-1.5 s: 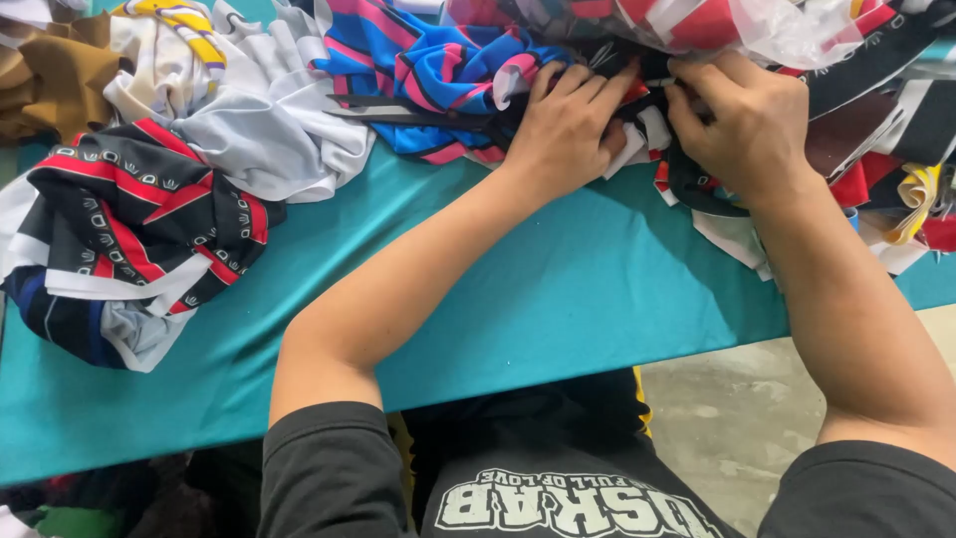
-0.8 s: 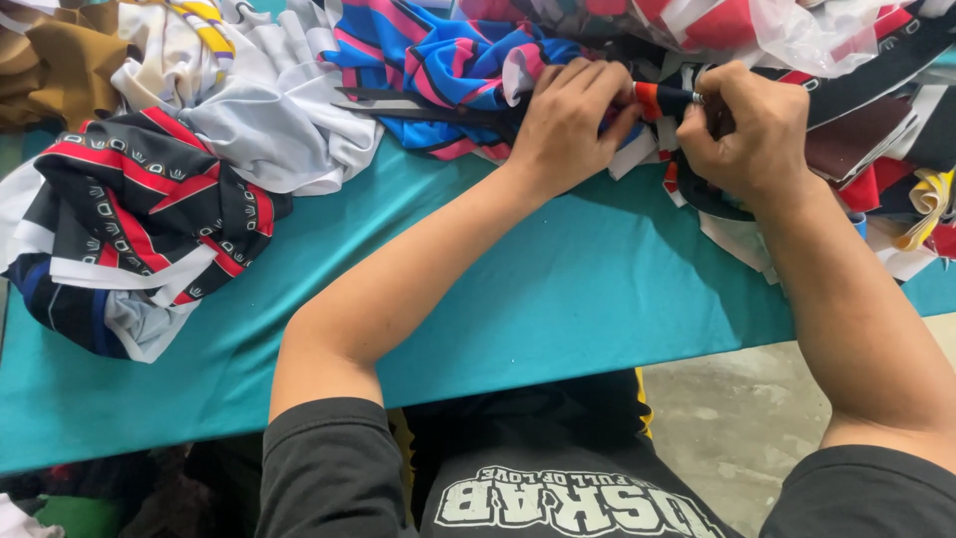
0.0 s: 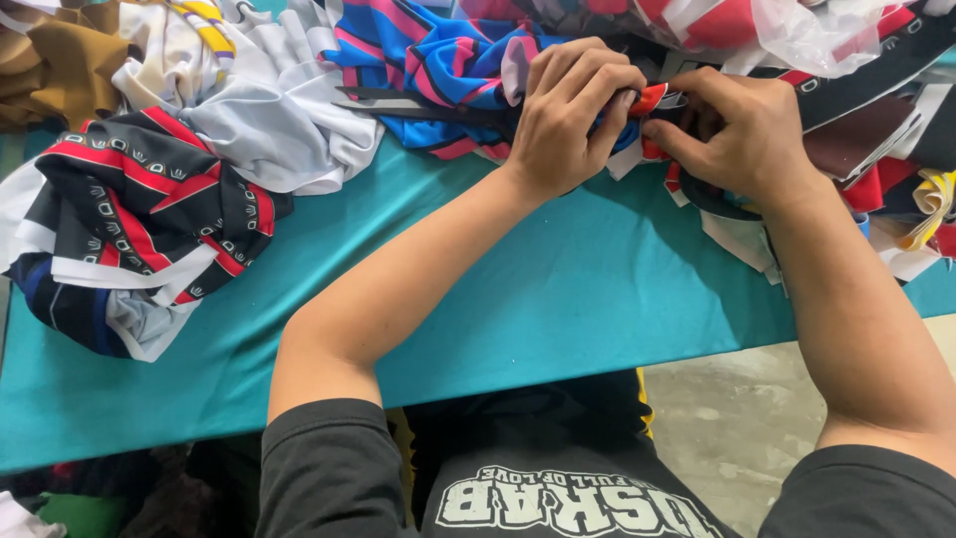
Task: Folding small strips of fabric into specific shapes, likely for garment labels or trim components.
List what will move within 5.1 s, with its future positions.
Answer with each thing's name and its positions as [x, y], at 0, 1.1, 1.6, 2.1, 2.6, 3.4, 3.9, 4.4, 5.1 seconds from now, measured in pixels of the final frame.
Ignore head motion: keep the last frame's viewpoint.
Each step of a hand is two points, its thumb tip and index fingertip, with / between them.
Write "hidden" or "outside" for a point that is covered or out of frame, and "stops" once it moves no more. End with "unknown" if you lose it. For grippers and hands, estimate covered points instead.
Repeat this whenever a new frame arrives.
navy fabric strip with red-orange stripe: [654, 100] [668, 90] [557, 200] [440, 236] [427, 231] [463, 174] [480, 172] [493, 156] [471, 181]
left hand: [628, 90]/[636, 87] [649, 105]/[641, 100] [533, 209]/[501, 210] [434, 226]/[426, 214] [432, 219]/[418, 212] [410, 187]/[407, 196] [411, 230]/[415, 204] [400, 239]/[410, 213] [400, 239]/[415, 241]
right hand: [646, 127]/[669, 90] [643, 145]/[677, 58] [668, 96]/[684, 67] [641, 107]/[657, 79] [455, 242]/[439, 178] [537, 127]/[530, 127] [551, 100]/[553, 112] [591, 61]/[587, 37] [504, 134]/[530, 75]

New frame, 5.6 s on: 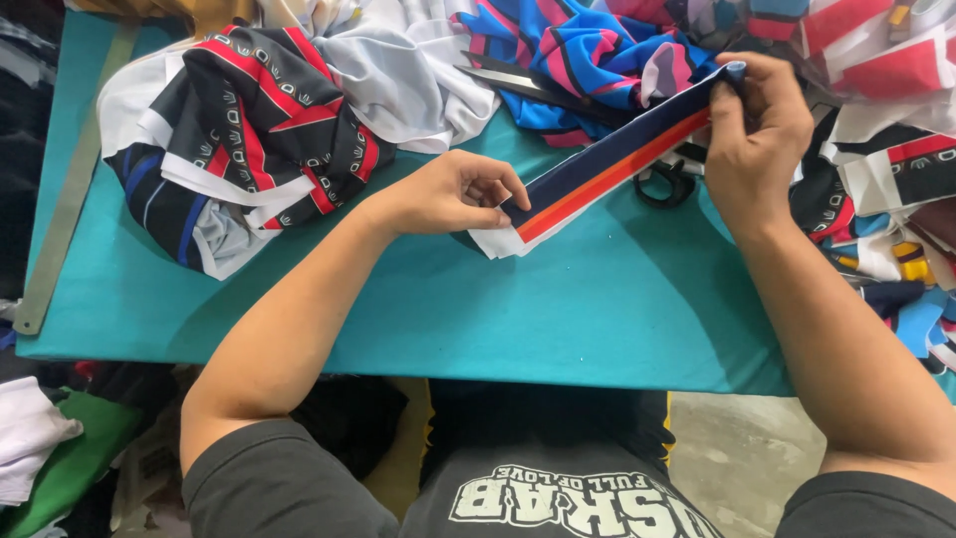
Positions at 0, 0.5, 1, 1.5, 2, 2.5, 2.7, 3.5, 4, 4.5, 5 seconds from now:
navy fabric strip with red-orange stripe: [615, 160] [584, 178] [595, 167] [598, 170] [617, 163] [617, 167] [613, 164] [627, 160] [597, 173] [521, 232] [518, 233]
left hand: [509, 222]/[522, 217] [486, 209]/[504, 222] [492, 218]/[510, 223] [490, 229]/[507, 231] [510, 239]/[521, 219] [510, 238]/[519, 216] [510, 238]/[522, 213] [510, 231]/[524, 223] [510, 223]/[519, 218] [502, 219]/[523, 213] [510, 206]/[524, 208]
right hand: [728, 82]/[720, 65] [664, 122]/[676, 103] [679, 107]/[710, 64] [696, 90]/[694, 92] [722, 75]/[722, 72] [710, 80]/[704, 76] [715, 69]/[712, 65] [741, 49]/[752, 54] [668, 95]/[670, 95] [531, 203]/[527, 191] [529, 219]/[518, 206]

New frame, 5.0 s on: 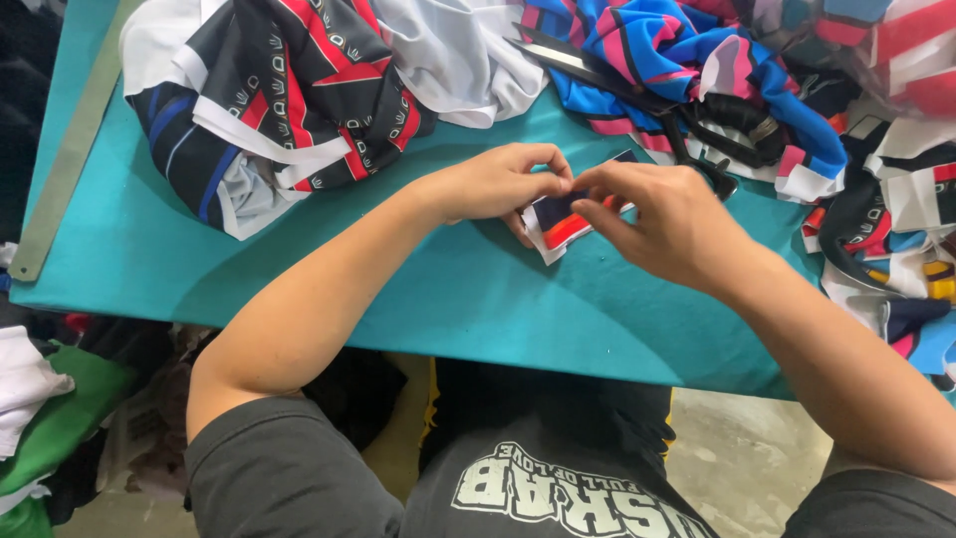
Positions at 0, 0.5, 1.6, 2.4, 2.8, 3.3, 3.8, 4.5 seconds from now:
navy fabric strip with red-orange stripe: [566, 217] [592, 185] [595, 225] [593, 171] [595, 153] [597, 148] [596, 145] [600, 155]
left hand: [560, 188]/[572, 192] [545, 195]/[574, 172] [588, 218]/[608, 217] [547, 160]/[565, 157] [551, 144]/[560, 128] [545, 144]/[555, 136] [540, 128]/[552, 116] [549, 153]/[558, 136]
right hand: [582, 203]/[572, 189] [663, 152]/[650, 112] [598, 207]/[602, 205] [636, 168]/[625, 163] [642, 163]/[634, 159] [647, 155]/[641, 147] [646, 161]/[642, 153] [653, 158]/[651, 150]

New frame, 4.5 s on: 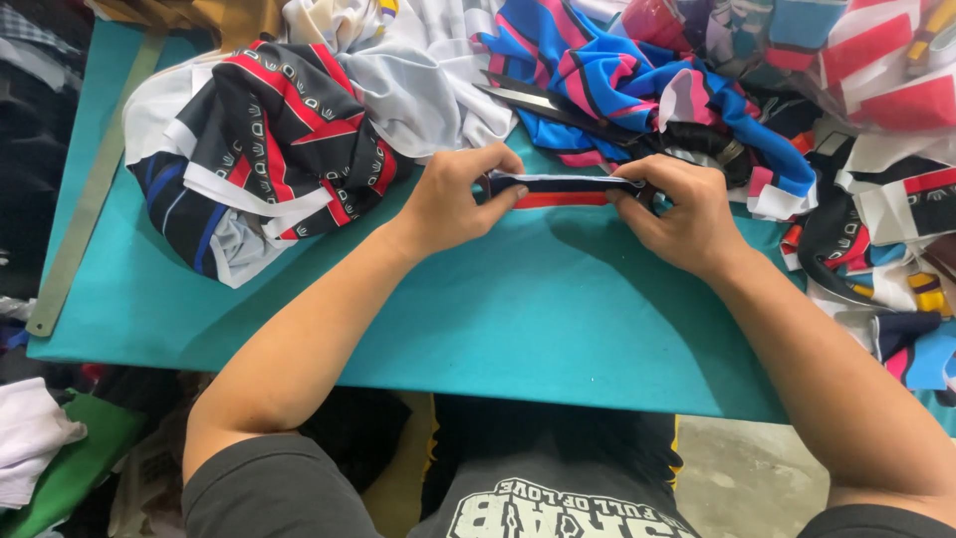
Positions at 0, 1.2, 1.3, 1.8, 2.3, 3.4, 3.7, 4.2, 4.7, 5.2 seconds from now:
navy fabric strip with red-orange stripe: [563, 190] [577, 224] [582, 225] [560, 248] [555, 249] [563, 227] [564, 223] [569, 221] [560, 217] [562, 216]
left hand: [515, 191]/[520, 175] [539, 244]/[541, 233] [543, 252]/[541, 242] [540, 240]/[548, 225] [542, 225]/[544, 217] [554, 229]/[562, 221] [546, 227]/[558, 206] [553, 232]/[555, 216] [554, 225]/[564, 219] [546, 221]/[556, 212]
right hand: [616, 189]/[611, 182] [624, 194]/[624, 178] [630, 188]/[631, 173] [573, 227]/[570, 212] [569, 236]/[564, 222] [583, 226]/[572, 212] [590, 219]/[575, 209] [592, 214]/[596, 185] [556, 243]/[572, 224] [575, 224]/[581, 218]

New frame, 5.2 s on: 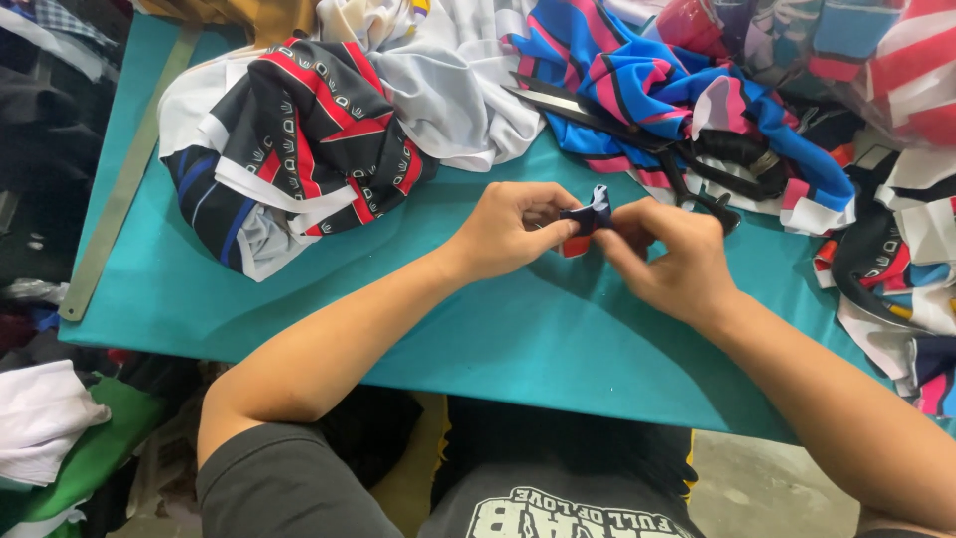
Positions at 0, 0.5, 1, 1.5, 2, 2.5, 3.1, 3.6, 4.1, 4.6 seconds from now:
navy fabric strip with red-orange stripe: [587, 223] [585, 223] [590, 230] [599, 242] [595, 234] [587, 245] [585, 247] [583, 241] [583, 244] [589, 236]
left hand: [571, 227]/[582, 219] [574, 230]/[583, 220] [572, 230]/[586, 219] [583, 238]/[596, 230] [596, 248]/[585, 233] [585, 243]/[581, 228] [579, 235]/[576, 225] [568, 219]/[575, 218] [586, 227]/[574, 227] [583, 235]/[577, 216]
right hand: [601, 231]/[607, 225] [601, 238]/[597, 227] [612, 228]/[607, 225] [594, 255]/[591, 228] [595, 237]/[590, 229] [587, 239]/[576, 231] [603, 238]/[586, 222] [608, 232]/[588, 225] [612, 236]/[584, 233] [595, 237]/[593, 217]

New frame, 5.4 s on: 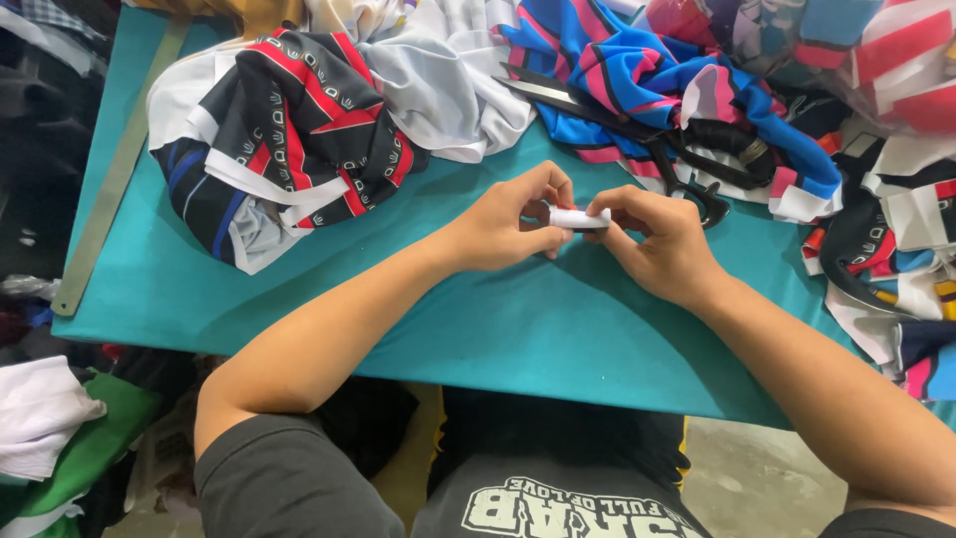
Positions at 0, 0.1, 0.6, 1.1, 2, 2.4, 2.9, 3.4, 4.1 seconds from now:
navy fabric strip with red-orange stripe: [578, 220] [578, 221] [583, 213] [589, 209] [589, 212] [587, 222] [595, 215] [598, 217] [589, 221]
left hand: [565, 233]/[566, 208] [572, 228]/[566, 209] [576, 229]/[571, 196] [574, 221]/[570, 189] [585, 229]/[587, 196] [579, 232]/[585, 217] [580, 227]/[577, 198] [580, 231]/[583, 201] [577, 225]/[582, 215]
right hand: [595, 221]/[584, 210] [598, 218]/[586, 209] [587, 227]/[586, 206] [598, 213]/[592, 198] [586, 221]/[587, 211] [584, 230]/[578, 209] [595, 223]/[596, 207] [585, 226]/[606, 207] [595, 225]/[583, 211]

